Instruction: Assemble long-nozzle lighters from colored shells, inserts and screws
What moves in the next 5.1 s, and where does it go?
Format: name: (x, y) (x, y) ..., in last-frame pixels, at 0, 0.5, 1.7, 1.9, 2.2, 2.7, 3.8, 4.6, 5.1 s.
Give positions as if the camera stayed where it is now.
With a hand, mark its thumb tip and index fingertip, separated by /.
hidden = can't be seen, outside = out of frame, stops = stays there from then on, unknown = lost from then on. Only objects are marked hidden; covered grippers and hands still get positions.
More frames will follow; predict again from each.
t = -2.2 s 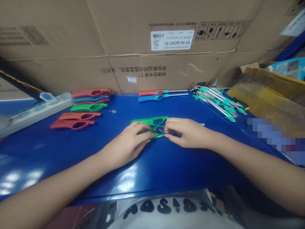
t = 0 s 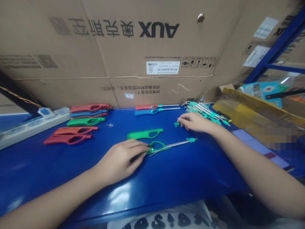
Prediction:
green lighter shell half with metal nozzle: (154, 148) (153, 149) (148, 153) (148, 153) (149, 152) (149, 151) (150, 151) (153, 147) (154, 147)
small teal trigger insert: (177, 124) (171, 130) (154, 150) (154, 149) (154, 149) (154, 149) (156, 149) (155, 144) (156, 146)
left hand: (144, 155)/(151, 152) (147, 155)/(151, 147) (147, 156)/(151, 149) (148, 156)/(150, 149) (148, 156)/(153, 146) (147, 157)/(154, 145) (151, 153)/(150, 152) (147, 154)/(153, 145) (145, 154)/(153, 143)
right hand: (179, 120)/(179, 125) (173, 131)/(177, 132) (162, 150)/(161, 153) (162, 151)/(162, 153) (163, 152)/(163, 153) (158, 152)/(161, 148) (158, 154)/(152, 144) (160, 142)/(159, 134) (189, 114)/(190, 111)

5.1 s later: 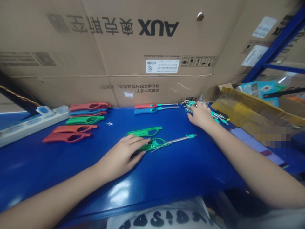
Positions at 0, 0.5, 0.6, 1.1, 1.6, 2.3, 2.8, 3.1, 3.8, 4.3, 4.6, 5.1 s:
green lighter shell half with metal nozzle: (153, 145) (152, 147) (152, 147) (160, 146) (160, 146) (160, 146) (160, 146) (151, 147) (155, 146) stops
clear gas tank insert with white valve: hidden (175, 111) (165, 123) (153, 143) (154, 149) (151, 147) (149, 145) (145, 140) (147, 145) (148, 148) stops
left hand: (144, 152)/(152, 141) (146, 149)/(152, 137) (146, 145)/(149, 134) (149, 148)/(152, 144) (152, 154)/(155, 153) (151, 150)/(154, 151) (150, 148)/(152, 149) (147, 143)/(147, 140) (149, 148)/(153, 143) (150, 151)/(154, 146) stops
right hand: (188, 113)/(189, 110) (177, 115)/(177, 114) (169, 125)/(167, 123) (158, 145)/(158, 138) (155, 153)/(156, 145) (157, 152)/(157, 145) (157, 143)/(159, 145) (159, 154)/(158, 154) (157, 143)/(158, 142) (155, 148)/(158, 147) stops

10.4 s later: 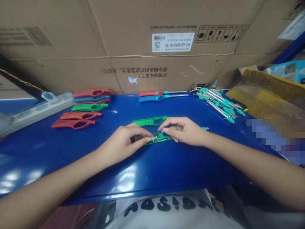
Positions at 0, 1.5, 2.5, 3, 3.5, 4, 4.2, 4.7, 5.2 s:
green lighter shell half with metal nozzle: (158, 138) (153, 139) (152, 139) (154, 138) (153, 139) (153, 139) (153, 139) (153, 139) (157, 137)
left hand: (151, 140)/(154, 137) (148, 142)/(152, 140) (148, 142)/(152, 140) (147, 141)/(150, 141) (149, 141)/(150, 142) (148, 142)/(152, 143) (149, 142)/(153, 142) (149, 141)/(152, 141) (148, 142)/(151, 138)
right hand: (162, 130)/(159, 131) (164, 148)/(153, 139) (164, 149)/(153, 140) (166, 148)/(153, 139) (165, 150)/(153, 138) (163, 143)/(153, 138) (164, 144)/(154, 139) (164, 145)/(154, 141) (172, 127)/(162, 125)

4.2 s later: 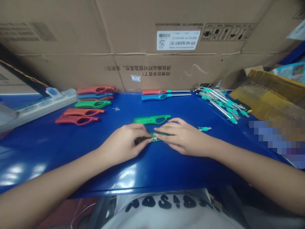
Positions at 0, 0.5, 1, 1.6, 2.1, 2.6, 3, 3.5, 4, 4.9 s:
green lighter shell cover half: (152, 120) (152, 120) (153, 120) (158, 122) (158, 130) (157, 134) stops
left hand: (151, 140)/(155, 140) (151, 139)/(154, 140) (150, 140)/(153, 137) (147, 129)/(155, 118) (150, 138)/(154, 129) (149, 141)/(153, 134) stops
right hand: (166, 142)/(156, 138) (166, 144)/(156, 139) (174, 126)/(164, 123) (172, 115)/(174, 116) (168, 134)/(164, 126) (166, 139)/(164, 131) stops

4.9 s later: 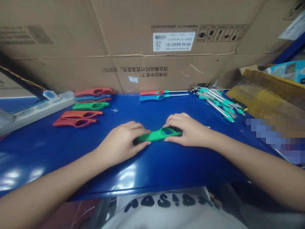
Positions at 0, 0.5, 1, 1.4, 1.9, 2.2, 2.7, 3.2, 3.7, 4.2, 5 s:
green lighter shell half with metal nozzle: (157, 138) (157, 138) (157, 138) (157, 138) (157, 138) (157, 138) (157, 138) (155, 136) (158, 128) (156, 137) (155, 132)
green lighter shell cover half: (156, 134) (156, 134) (155, 134) (156, 135) (156, 134) (156, 134) (156, 134) (155, 132) (157, 126) (155, 135) (154, 130)
left hand: (150, 141)/(152, 134) (149, 141)/(152, 135) (149, 141)/(152, 135) (150, 141)/(151, 135) (149, 141)/(151, 135) (149, 141)/(151, 135) (148, 141)/(151, 136) (148, 140)/(151, 132) (145, 133)/(146, 129) (152, 142)/(150, 133) (151, 139)/(151, 131)
right hand: (165, 141)/(165, 131) (165, 140)/(164, 131) (164, 140)/(165, 131) (164, 140)/(164, 131) (164, 140)/(163, 131) (164, 140)/(163, 131) (164, 140)/(163, 131) (165, 136)/(164, 130) (168, 131)/(171, 126) (166, 135)/(166, 134) (170, 130)/(170, 128)

